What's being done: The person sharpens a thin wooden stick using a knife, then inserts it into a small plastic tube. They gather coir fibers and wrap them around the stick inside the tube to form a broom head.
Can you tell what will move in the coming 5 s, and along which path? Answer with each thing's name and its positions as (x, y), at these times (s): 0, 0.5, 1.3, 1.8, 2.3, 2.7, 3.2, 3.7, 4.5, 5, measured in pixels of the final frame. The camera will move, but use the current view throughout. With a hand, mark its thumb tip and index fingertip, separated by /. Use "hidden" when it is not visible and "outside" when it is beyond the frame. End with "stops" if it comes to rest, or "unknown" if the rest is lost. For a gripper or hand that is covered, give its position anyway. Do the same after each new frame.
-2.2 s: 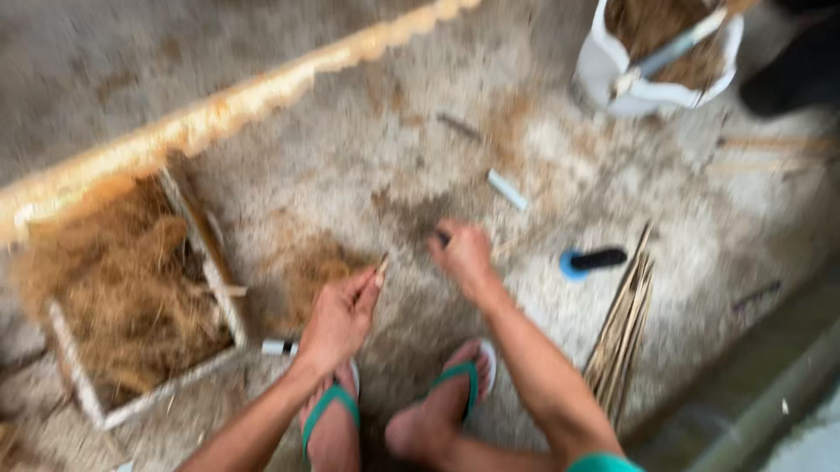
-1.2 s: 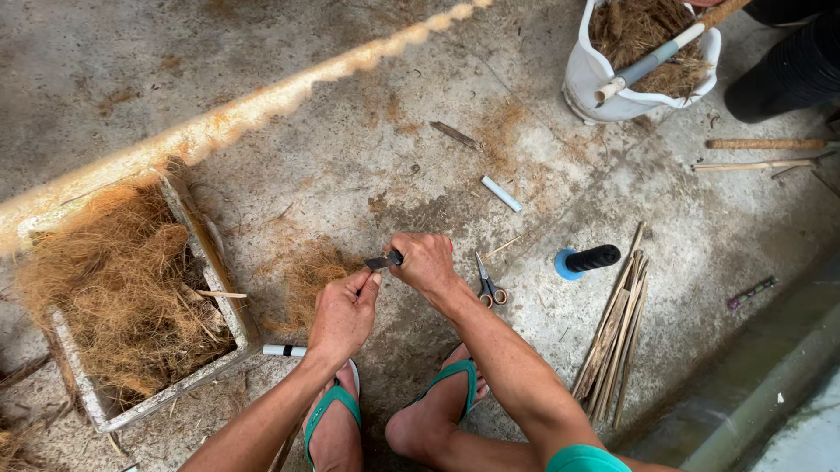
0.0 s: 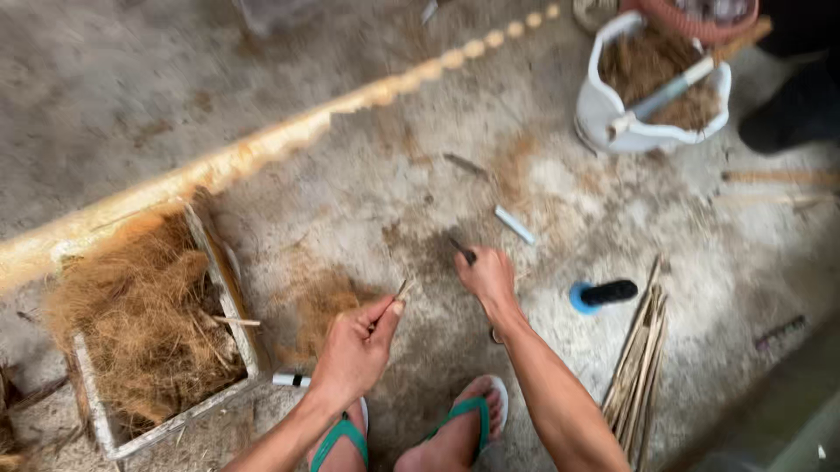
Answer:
black utility knife with red end: (472, 260) (421, 283) (423, 287) (446, 250) (417, 290) (432, 266) (415, 277) (475, 249) (473, 257) (435, 256)
left hand: (393, 296)/(394, 293) (396, 295)/(400, 300) (397, 301)/(397, 314) (398, 303)/(397, 297) (393, 304)/(398, 308) (391, 301)/(395, 292) (385, 298)/(388, 306) (387, 298)/(387, 279) (389, 305)/(386, 287) (385, 310)/(382, 290)
right hand: (450, 232)/(460, 234) (409, 275)/(417, 283) (412, 285)/(422, 282) (438, 254)/(440, 246) (403, 283)/(410, 283) (427, 259)/(430, 253) (403, 279)/(407, 273) (460, 240)/(463, 244) (454, 242)/(460, 244) (422, 257)/(428, 257)

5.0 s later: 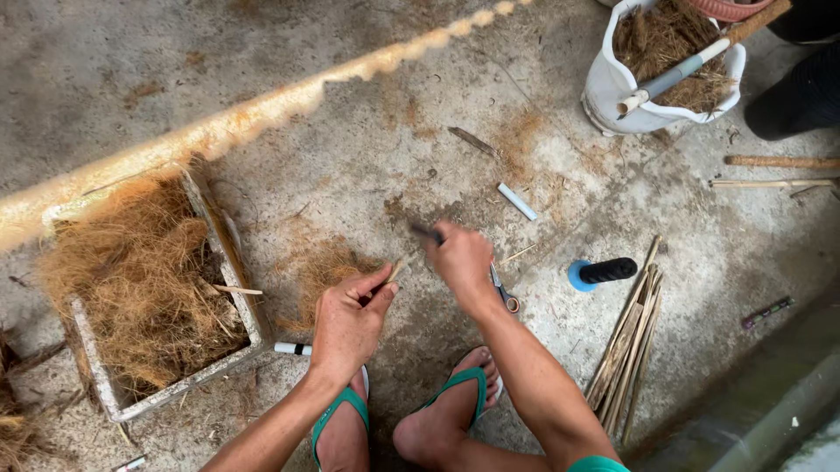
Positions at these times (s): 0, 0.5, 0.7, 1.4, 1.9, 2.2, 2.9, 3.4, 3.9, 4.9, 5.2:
thin wooden stick: (367, 300) (364, 304) (365, 295) (359, 292) (362, 301) (360, 309) (359, 311) (354, 340) (326, 382) (380, 317) (377, 317)
black utility knife with red end: (444, 239) (425, 268) (453, 240) (449, 239) (433, 247) (429, 269) (430, 258) (436, 252) (451, 268) (431, 244) (435, 236)
left hand: (394, 290)/(391, 270) (389, 285)/(385, 271) (392, 282)/(387, 264) (388, 280)/(394, 270) (389, 281)/(395, 279) (389, 276)/(394, 269) (393, 283)/(403, 291) (393, 284)/(410, 287) (393, 271)/(411, 285) (384, 311)/(403, 317) (384, 310)/(401, 318)
right hand: (430, 239)/(437, 240) (419, 249)/(418, 259) (434, 240)/(444, 243) (429, 238)/(438, 240) (425, 249)/(422, 235) (418, 258)/(416, 252) (418, 258)/(427, 258) (422, 245)/(427, 256) (424, 256)/(402, 250) (420, 235)/(421, 253) (423, 230)/(430, 243)

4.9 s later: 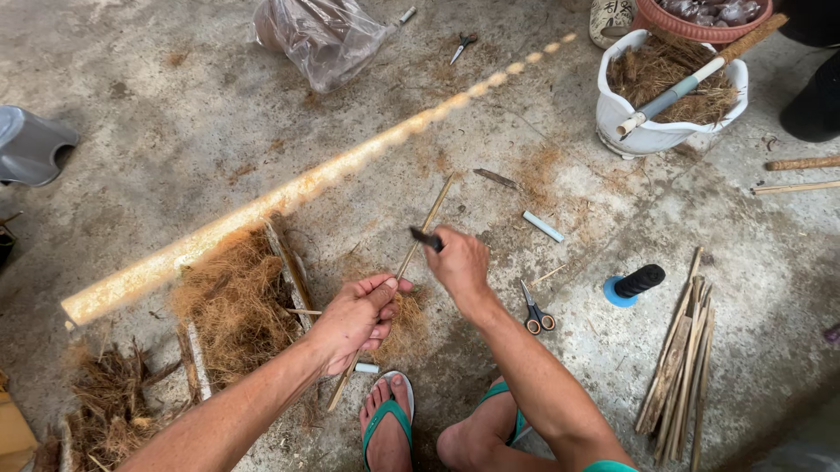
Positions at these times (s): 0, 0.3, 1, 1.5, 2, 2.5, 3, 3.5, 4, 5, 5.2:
thin wooden stick: (391, 291) (389, 291) (402, 299) (416, 297) (412, 307) (406, 290) (405, 300) (416, 302) (369, 276) (342, 234) (338, 222)
black utility knife with red end: (441, 245) (445, 239) (449, 244) (497, 224) (488, 216) (474, 223) (512, 219) (490, 223) (534, 245) (531, 264) (531, 264)
left hand: (392, 285)/(410, 293) (393, 284)/(409, 294) (407, 290)/(419, 302) (421, 292)/(434, 303) (416, 288)/(429, 303) (416, 279)/(427, 292) (412, 285)/(427, 300) (418, 294)/(429, 309) (373, 288)/(379, 274) (349, 251)/(354, 238) (346, 248)/(351, 235)
right hand: (432, 239)/(434, 253) (435, 235)/(442, 245) (446, 240)/(451, 242) (485, 216)/(492, 227) (473, 217)/(470, 224) (466, 220)/(469, 224) (497, 216)/(496, 225) (479, 221)/(485, 226) (527, 255)/(534, 238) (541, 236)/(541, 227) (538, 239)/(540, 225)

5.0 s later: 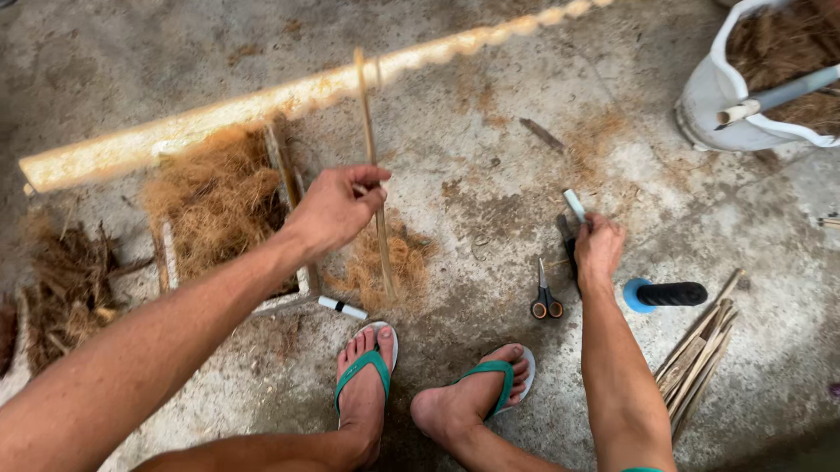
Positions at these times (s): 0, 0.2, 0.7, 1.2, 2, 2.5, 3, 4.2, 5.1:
thin wooden stick: (374, 173) (372, 156) (351, 157) (261, 123) (253, 259) (196, 240) (174, 229) (158, 298) (39, 245)
small plastic tube with black band: (343, 307) (343, 307) (335, 298) (340, 294) (324, 235) (377, 200) (397, 186) (435, 208) (406, 216)
long brown coconut husk strip: (159, 256) (159, 256) (159, 256) (159, 256) (159, 256) (159, 256) (159, 256) (171, 260) (74, 214)
left hand: (378, 197)/(386, 181) (375, 192)/(382, 176) (344, 180)/(358, 149) (263, 138)/(261, 143) (294, 272)/(276, 263) (237, 235)/(209, 237) (212, 221)/(200, 223) (168, 286)/(161, 277) (103, 242)/(69, 242)
right hand: (585, 225)/(588, 215) (582, 229)/(590, 214) (338, 311)/(339, 306) (341, 306)/(331, 289) (327, 238)/(296, 213) (362, 181)/(356, 184) (383, 171)/(378, 167) (411, 201)/(416, 200) (382, 217)/(384, 219)

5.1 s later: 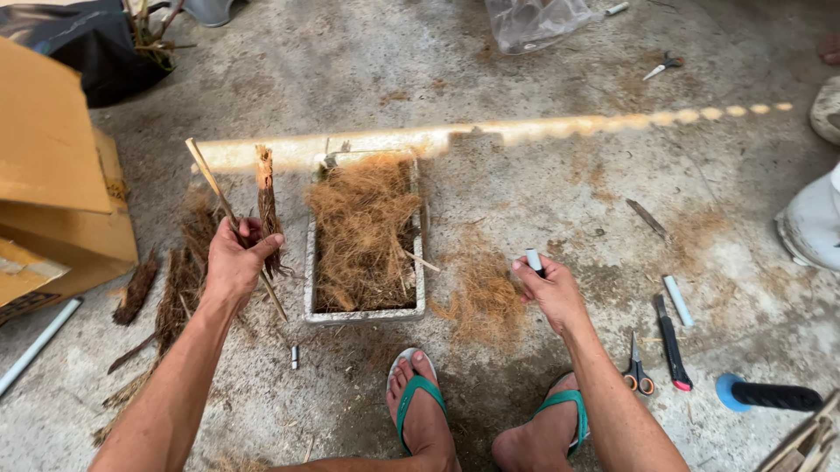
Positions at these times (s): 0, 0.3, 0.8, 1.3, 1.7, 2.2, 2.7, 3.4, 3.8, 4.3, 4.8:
thin wooden stick: (236, 229) (354, 227) (535, 244) (607, 224) (607, 208) (560, 236) (525, 230) (561, 192) (503, 146) (476, 177) (541, 198)
small plastic tube with black band: (537, 269) (529, 269) (623, 250) (659, 266) (678, 269) (647, 268) (607, 268) (643, 256) (692, 269) (646, 265) (567, 275)
long brown coconut husk strip: (268, 210) (406, 214) (579, 239) (619, 258) (621, 259) (597, 265) (554, 271) (571, 242) (531, 205) (495, 214) (552, 245)
smaller brown coconut husk piece: hidden hidden hidden hidden hidden hidden hidden (819, 263) (801, 256) (690, 278) (776, 299)
left hand: (281, 238)/(256, 232) (388, 263)/(379, 238) (563, 286)/(546, 250) (623, 258)/(628, 238) (628, 248)/(607, 225) (602, 256)/(570, 242) (551, 262)/(537, 237) (580, 217)/(563, 208) (525, 172)/(518, 170) (504, 188)/(485, 187) (572, 220)/(545, 212)
right hand: (517, 266)/(514, 267) (504, 267)/(497, 256) (593, 244)/(587, 247) (628, 266)/(626, 264) (649, 267)/(647, 261) (617, 266)/(614, 251) (576, 272)/(572, 268) (611, 240)/(614, 261) (667, 244)/(663, 262) (611, 258)/(628, 258) (554, 272)/(545, 249)

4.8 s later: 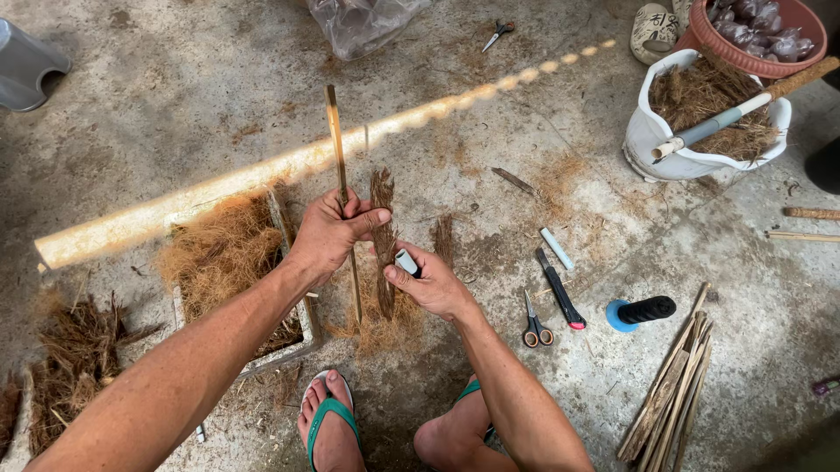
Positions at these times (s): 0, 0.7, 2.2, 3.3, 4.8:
thin wooden stick: (345, 206) (237, 155) (385, 284) (385, 282) (393, 300)
small plastic tube with black band: (409, 265) (438, 266) (513, 230) (510, 238) (499, 243)
long brown coconut husk strip: (383, 243) (297, 181) (429, 219) (432, 243) (440, 246)
left hand: (383, 217)/(353, 218) (282, 151)/(259, 164) (401, 271)/(374, 310) (403, 270)/(378, 303) (444, 268)/(450, 253)
right hand: (389, 268)/(389, 246) (416, 275)/(419, 269) (480, 222)/(483, 209) (467, 240)/(471, 217) (459, 247)/(457, 224)

